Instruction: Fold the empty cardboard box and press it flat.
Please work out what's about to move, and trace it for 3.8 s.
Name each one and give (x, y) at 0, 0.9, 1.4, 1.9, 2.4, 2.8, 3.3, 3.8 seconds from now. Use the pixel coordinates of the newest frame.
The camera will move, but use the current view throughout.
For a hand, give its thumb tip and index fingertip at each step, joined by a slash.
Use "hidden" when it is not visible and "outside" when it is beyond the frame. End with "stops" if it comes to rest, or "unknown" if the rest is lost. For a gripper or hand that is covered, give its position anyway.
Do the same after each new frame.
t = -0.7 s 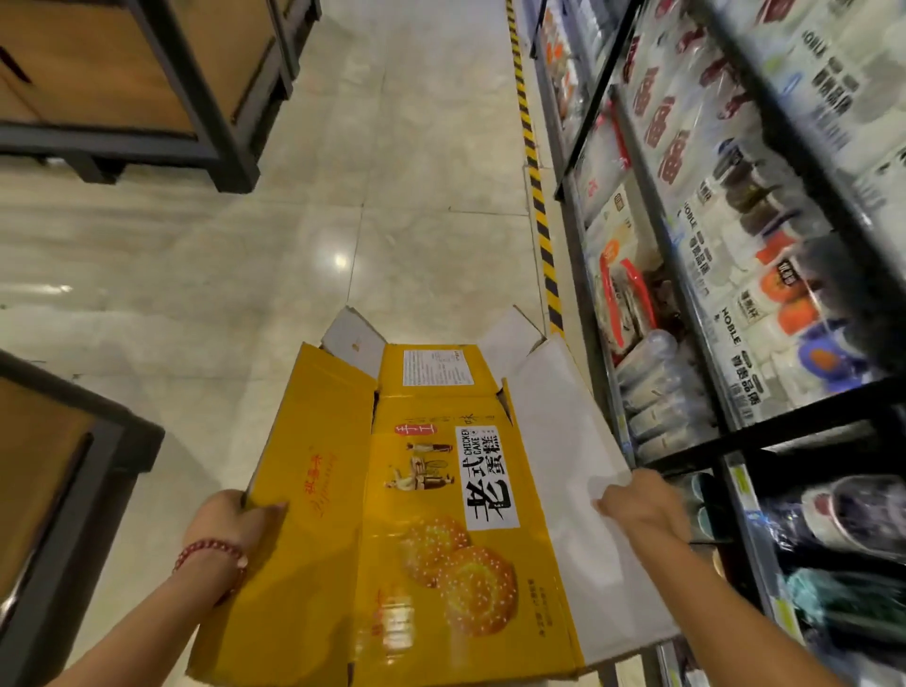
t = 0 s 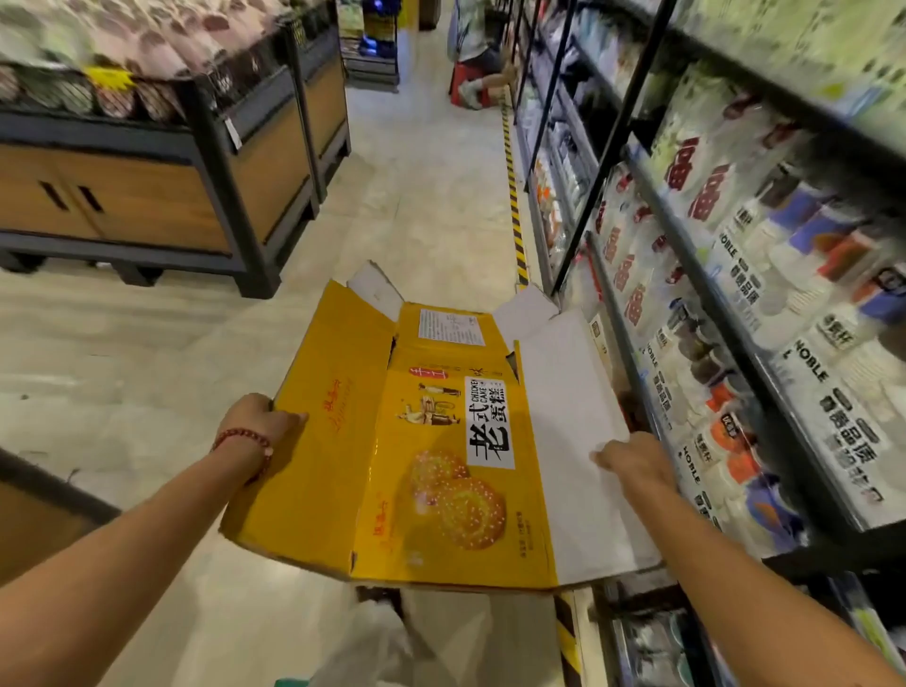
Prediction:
flattened yellow cardboard box: (447, 442) (458, 238) (460, 183) (453, 145) (472, 131) (473, 146) (462, 216) (458, 229)
left hand: (307, 411)/(282, 428) (369, 211)/(353, 219) (388, 167)/(379, 173) (395, 127)/(388, 127) (421, 119)/(414, 121) (429, 138)/(421, 140) (423, 214)/(418, 215) (421, 231)/(415, 233)
right hand: (593, 453)/(620, 453) (555, 251)/(572, 256) (540, 189)/(553, 193) (522, 158)/(536, 165) (529, 140)/(535, 146) (518, 157)/(525, 162) (500, 226)/(505, 228) (492, 245)/(500, 249)

